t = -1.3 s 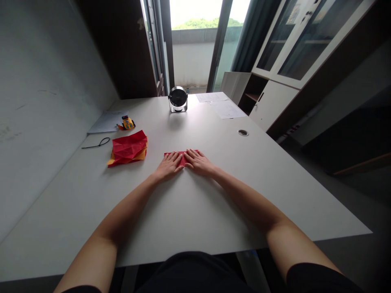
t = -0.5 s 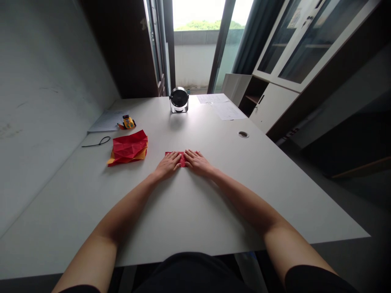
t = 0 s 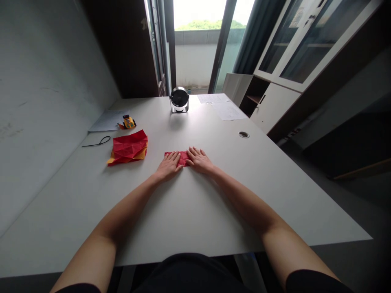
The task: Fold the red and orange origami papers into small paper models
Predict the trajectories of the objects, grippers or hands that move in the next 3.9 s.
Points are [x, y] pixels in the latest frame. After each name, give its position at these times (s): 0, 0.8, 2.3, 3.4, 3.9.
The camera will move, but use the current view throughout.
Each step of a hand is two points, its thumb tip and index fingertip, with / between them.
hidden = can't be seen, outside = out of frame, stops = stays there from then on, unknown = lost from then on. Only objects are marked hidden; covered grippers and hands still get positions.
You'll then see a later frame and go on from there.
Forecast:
left hand: [183, 166]/[180, 154] [184, 169]/[186, 159] [178, 163]/[181, 158] stops
right hand: [186, 161]/[187, 150] [190, 158]/[189, 150] [189, 160]/[182, 154] [186, 161]/[184, 161] [191, 157]/[191, 158]

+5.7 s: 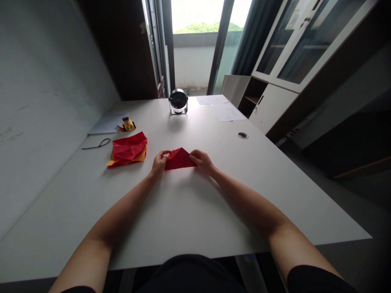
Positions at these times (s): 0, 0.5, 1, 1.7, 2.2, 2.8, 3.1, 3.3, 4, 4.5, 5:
red origami paper: [181, 160] [182, 159] [184, 165] [189, 166] [189, 164] [191, 170] [182, 160] [182, 160] [174, 163] [174, 160] [177, 161]
left hand: [169, 154]/[171, 152] [176, 159]/[178, 156] [178, 162]/[180, 163] [179, 162]/[177, 166] [170, 154]/[170, 161] [182, 165]/[181, 166] [175, 158]/[176, 160] [178, 160]/[180, 162] [170, 154]/[170, 155] [166, 153]/[165, 153] [169, 153]/[168, 154]
right hand: [190, 156]/[191, 157] [191, 157]/[191, 157] [186, 163]/[186, 161] [191, 154]/[195, 160] [192, 152]/[197, 160] [188, 157]/[193, 164] [190, 156]/[192, 163] [189, 157]/[191, 163] [191, 155]/[193, 161] [194, 152]/[194, 156] [183, 164]/[182, 166]

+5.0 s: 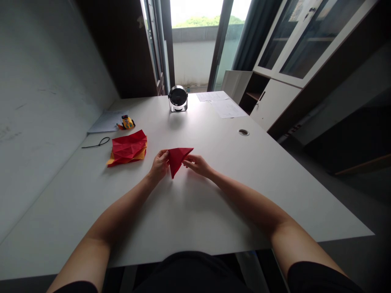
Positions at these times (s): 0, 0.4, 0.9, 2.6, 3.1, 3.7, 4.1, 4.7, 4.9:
red origami paper: [177, 159] [177, 159] [177, 159] [185, 160] [184, 160] [185, 166] [183, 172] [181, 169] [179, 165]
right hand: [183, 162]/[183, 164] [183, 164]/[181, 164] [182, 165]/[180, 162] [192, 154]/[189, 153] [193, 157]/[188, 154] [189, 155]/[189, 155] [185, 161]/[186, 164] [185, 161]/[187, 163] [188, 157]/[189, 160]

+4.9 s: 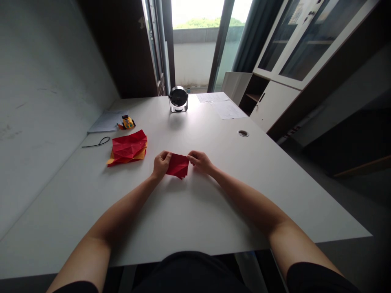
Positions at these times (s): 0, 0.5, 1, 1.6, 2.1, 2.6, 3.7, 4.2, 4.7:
red origami paper: [178, 165] [177, 163] [179, 157] [181, 162] [184, 165] [186, 167] [181, 165] stops
left hand: [172, 154]/[173, 158] [171, 152]/[171, 154] [173, 153]/[173, 156] [176, 156]/[177, 158] [180, 159]/[182, 161] [181, 161]/[182, 161] [175, 155]/[175, 159] stops
right hand: [188, 157]/[188, 160] [186, 158]/[188, 162] [190, 153]/[189, 147] [186, 159]/[186, 158] [186, 158]/[189, 160] [186, 158]/[188, 161] [189, 154]/[193, 160] [189, 154]/[192, 158] [186, 158]/[188, 161]

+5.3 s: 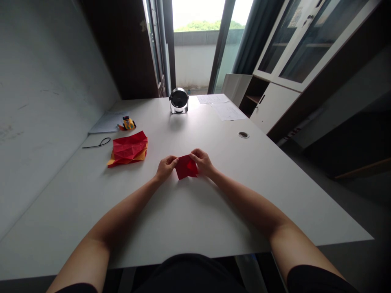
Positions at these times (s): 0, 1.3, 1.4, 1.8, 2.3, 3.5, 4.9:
red origami paper: [186, 167] [181, 156] [183, 156] [182, 156] [184, 161] [180, 163] [184, 167]
left hand: [179, 159]/[180, 161] [177, 157]/[178, 156] [174, 156]/[178, 155] [179, 160]/[178, 150] [182, 162]/[184, 160] [177, 158]/[178, 160] [184, 166]/[187, 165]
right hand: [191, 155]/[192, 157] [189, 156]/[186, 157] [188, 157]/[186, 157] [187, 160]/[188, 160] [187, 159]/[189, 162] [186, 161]/[186, 162] [190, 155]/[191, 159]

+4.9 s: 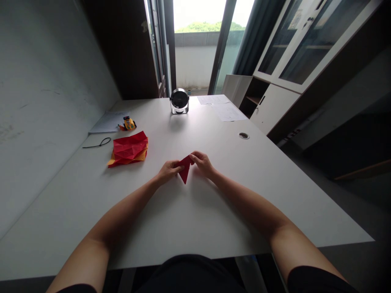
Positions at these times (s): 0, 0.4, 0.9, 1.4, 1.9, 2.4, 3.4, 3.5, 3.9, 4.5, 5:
red origami paper: [185, 168] [185, 165] [182, 164] [179, 161] [178, 161] [182, 162] [186, 164] [185, 168] [184, 170] [181, 166] [180, 166]
left hand: [185, 167]/[187, 165] [182, 161]/[185, 165] [178, 159]/[180, 158] [173, 156]/[174, 154] [173, 156]/[174, 154] [174, 157]/[176, 155] [180, 160]/[180, 160] [180, 159]/[181, 162] [181, 161]/[181, 163] [177, 158]/[176, 158] [178, 158]/[179, 159]
right hand: [190, 155]/[191, 160] [193, 153]/[194, 156] [193, 153]/[194, 156] [187, 159]/[187, 158] [183, 166]/[182, 165] [185, 164]/[183, 163] [186, 163]/[184, 163] [186, 163]/[183, 163] [187, 166]/[182, 165] [185, 162]/[185, 162] [186, 162]/[182, 157]

